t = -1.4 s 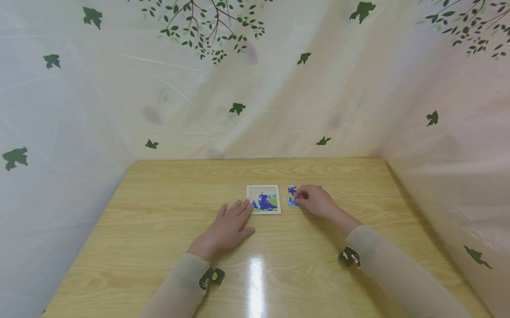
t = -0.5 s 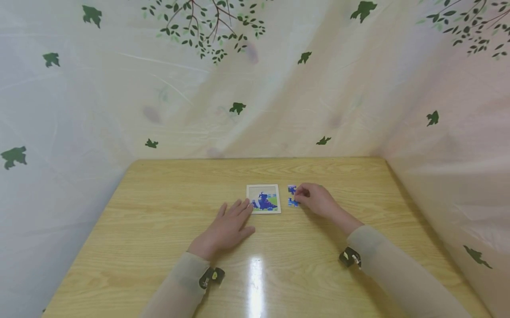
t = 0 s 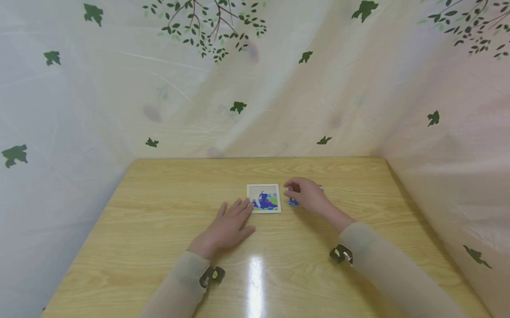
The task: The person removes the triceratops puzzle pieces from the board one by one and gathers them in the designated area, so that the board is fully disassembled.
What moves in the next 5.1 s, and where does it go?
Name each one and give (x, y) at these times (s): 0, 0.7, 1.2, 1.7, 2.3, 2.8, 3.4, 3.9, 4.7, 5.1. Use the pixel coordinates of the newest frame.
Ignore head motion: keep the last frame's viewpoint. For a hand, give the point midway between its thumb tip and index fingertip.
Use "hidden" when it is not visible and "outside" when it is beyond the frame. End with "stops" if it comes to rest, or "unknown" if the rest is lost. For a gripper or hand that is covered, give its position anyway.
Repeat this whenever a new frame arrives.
dark blue puzzle piece: (264, 198) (264, 198) (264, 198) (264, 198) (264, 198) (264, 197) (263, 196) (262, 195) (279, 192) (292, 192)
right hand: (285, 190) (267, 190) (265, 193) (266, 195) (266, 196) (266, 195) (265, 191) (264, 190) (281, 186) (295, 185)

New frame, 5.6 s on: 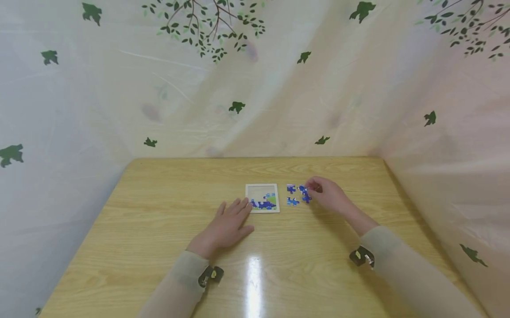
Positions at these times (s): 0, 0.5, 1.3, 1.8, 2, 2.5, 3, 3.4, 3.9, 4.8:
right hand: (307, 190) (308, 194) (308, 195) (308, 195) (308, 195) (308, 196) (299, 190) (283, 190) (271, 193) (270, 196)

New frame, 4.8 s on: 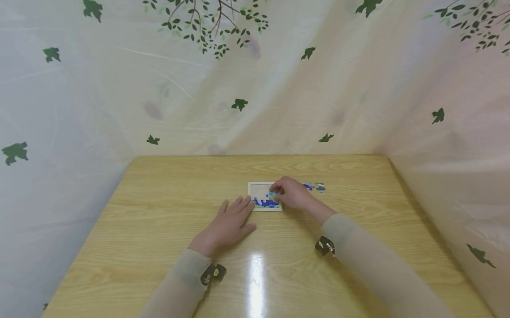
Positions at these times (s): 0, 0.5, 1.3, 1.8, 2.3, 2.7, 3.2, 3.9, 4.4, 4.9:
light blue and green puzzle piece: (273, 195) (273, 195) (273, 194) (276, 189) (292, 188) (305, 189) (319, 193) (325, 200) stops
right hand: (273, 194) (273, 195) (273, 193) (278, 188) (293, 188) (305, 189) (319, 192) (326, 199) stops

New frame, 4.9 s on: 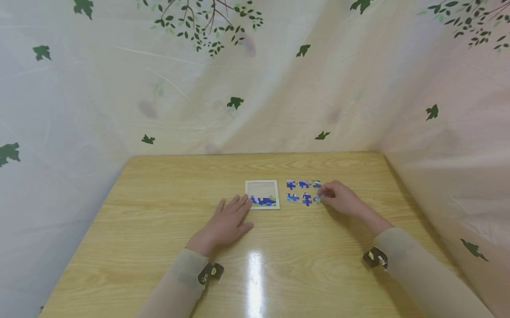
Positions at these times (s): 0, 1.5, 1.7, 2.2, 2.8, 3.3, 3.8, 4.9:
right hand: (319, 198) (296, 188) (277, 190) (256, 194) (255, 200) (255, 201) (255, 200) (257, 193)

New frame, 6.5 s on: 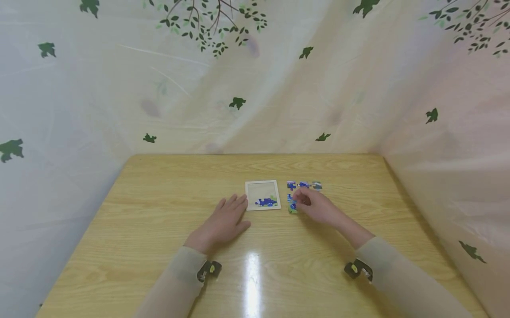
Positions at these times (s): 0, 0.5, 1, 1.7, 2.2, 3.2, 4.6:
right hand: (295, 203) (295, 206) (295, 208) (295, 210) (293, 206) (264, 200) (263, 203)

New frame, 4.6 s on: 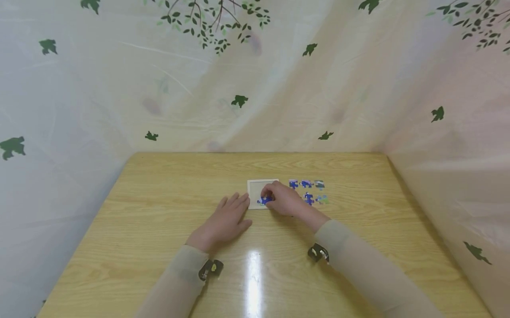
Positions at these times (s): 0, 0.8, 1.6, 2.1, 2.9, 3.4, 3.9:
dark blue edge puzzle piece: (265, 201) (263, 198) (291, 197) (305, 203) (308, 211) stops
right hand: (265, 202) (265, 197) (294, 196) (309, 201) (312, 209) stops

